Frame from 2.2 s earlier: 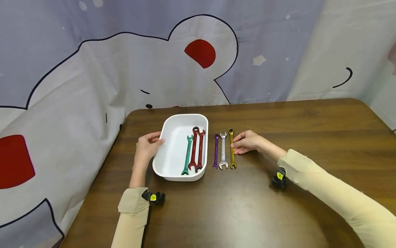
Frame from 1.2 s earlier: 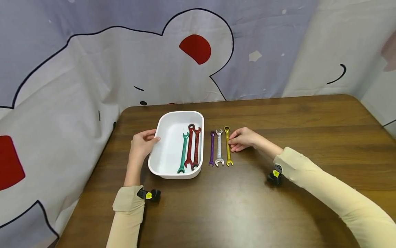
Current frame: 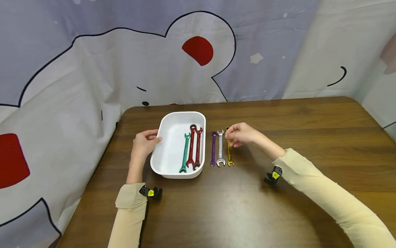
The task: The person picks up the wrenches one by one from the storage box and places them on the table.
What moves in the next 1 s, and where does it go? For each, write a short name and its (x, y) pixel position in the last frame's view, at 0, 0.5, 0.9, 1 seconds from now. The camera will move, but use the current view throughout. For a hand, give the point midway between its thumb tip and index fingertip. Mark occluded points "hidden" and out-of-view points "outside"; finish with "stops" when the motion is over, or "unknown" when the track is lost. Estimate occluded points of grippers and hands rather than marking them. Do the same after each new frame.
right hand: (224, 137) (216, 135) (210, 135) (209, 134)

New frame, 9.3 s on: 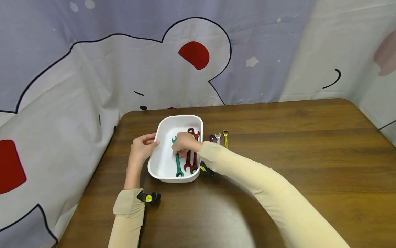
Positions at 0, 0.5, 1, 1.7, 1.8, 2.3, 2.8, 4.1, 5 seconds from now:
green wrench: (177, 157) (177, 157) (176, 156) (176, 156) (176, 155) (177, 151) (178, 149) (188, 148) (193, 142)
right hand: (175, 150) (175, 151) (174, 152) (174, 151) (174, 151) (175, 148) (175, 145) (184, 142) (189, 135)

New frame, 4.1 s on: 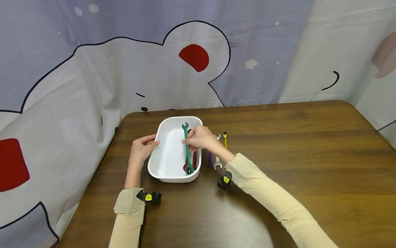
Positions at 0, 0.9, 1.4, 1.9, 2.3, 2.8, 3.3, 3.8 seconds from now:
green wrench: (187, 148) (192, 143) (195, 143) (200, 145) (205, 146) (212, 150) (222, 152) (228, 154)
right hand: (184, 142) (189, 136) (191, 136) (196, 138) (201, 139) (208, 142) (217, 145) (223, 146)

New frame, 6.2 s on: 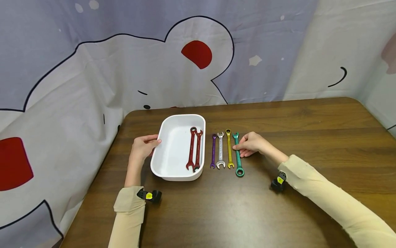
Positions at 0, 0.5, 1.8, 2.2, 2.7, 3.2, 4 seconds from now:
right hand: (234, 148) (233, 146) (234, 144) (233, 144) (230, 143) (224, 142) (214, 140)

